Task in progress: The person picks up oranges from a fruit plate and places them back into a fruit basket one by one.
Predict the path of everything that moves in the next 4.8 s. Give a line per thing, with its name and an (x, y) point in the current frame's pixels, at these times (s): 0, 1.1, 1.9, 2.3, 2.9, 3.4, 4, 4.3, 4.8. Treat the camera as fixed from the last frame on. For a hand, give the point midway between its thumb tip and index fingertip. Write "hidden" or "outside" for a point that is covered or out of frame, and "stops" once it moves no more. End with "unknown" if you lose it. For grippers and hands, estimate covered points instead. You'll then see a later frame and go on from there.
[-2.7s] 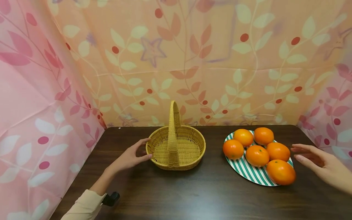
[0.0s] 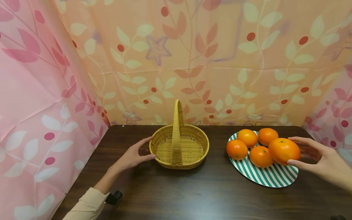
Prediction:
orange: (284, 151) (247, 138) (220, 137) (206, 139) (198, 143) (196, 147) (163, 147) stops
right hand: (291, 151) (253, 138) (224, 136) (210, 138) (201, 143) (198, 147) (215, 144) (230, 140) (258, 138)

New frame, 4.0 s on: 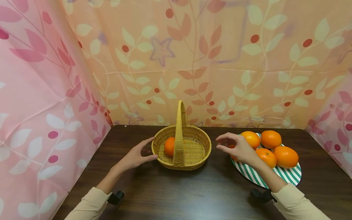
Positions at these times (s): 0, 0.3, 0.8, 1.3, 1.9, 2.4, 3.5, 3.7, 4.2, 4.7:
orange: (286, 157) (286, 157) (286, 157) (286, 157) (286, 157) (286, 157) (291, 155) (291, 152) (286, 143) (275, 138)
right hand: (217, 145) (233, 141) (260, 140) (283, 146) (296, 152) (293, 154) (296, 154) (296, 151) (290, 143) (280, 137)

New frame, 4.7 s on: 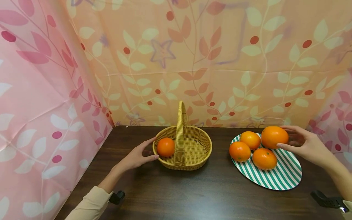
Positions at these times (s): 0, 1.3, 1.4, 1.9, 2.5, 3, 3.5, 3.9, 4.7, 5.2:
orange: (274, 137) (240, 130) (238, 130) (227, 129) (210, 134) (201, 141) (198, 148) (183, 141) stops
right hand: (280, 137) (245, 129) (243, 129) (233, 128) (214, 132) (204, 140) (204, 145) (210, 141) (246, 136) (263, 140)

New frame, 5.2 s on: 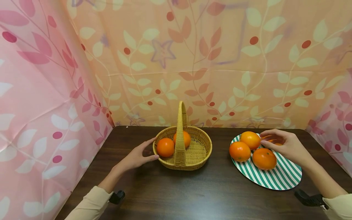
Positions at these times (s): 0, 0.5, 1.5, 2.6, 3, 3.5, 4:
orange: (265, 159) (265, 159) (265, 159) (269, 147) (261, 142) (248, 138) (238, 136)
right hand: (263, 140) (273, 146) (269, 158) (275, 148) (267, 142) (254, 138) (244, 136)

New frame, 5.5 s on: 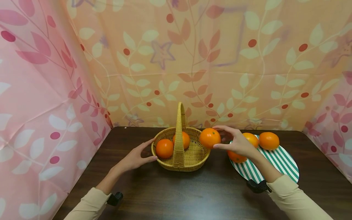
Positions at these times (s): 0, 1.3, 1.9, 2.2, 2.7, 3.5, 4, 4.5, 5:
orange: (210, 138) (182, 156) stops
orange: (237, 156) (237, 156) (237, 156) (237, 156) (237, 156) (237, 153) (236, 149) (224, 142) (212, 138)
right hand: (214, 138) (218, 143) (244, 142) (245, 146) (243, 151) (239, 153) (237, 149) (226, 142) (213, 138)

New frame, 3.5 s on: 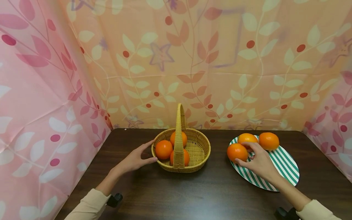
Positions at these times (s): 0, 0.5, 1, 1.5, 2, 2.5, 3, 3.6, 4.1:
orange: (237, 153) (236, 150) (224, 143) (212, 139) (200, 142) (197, 150) (194, 148) stops
right hand: (239, 153) (236, 150) (226, 143) (213, 138) (202, 142) (199, 148) (209, 145) (228, 140) (251, 136)

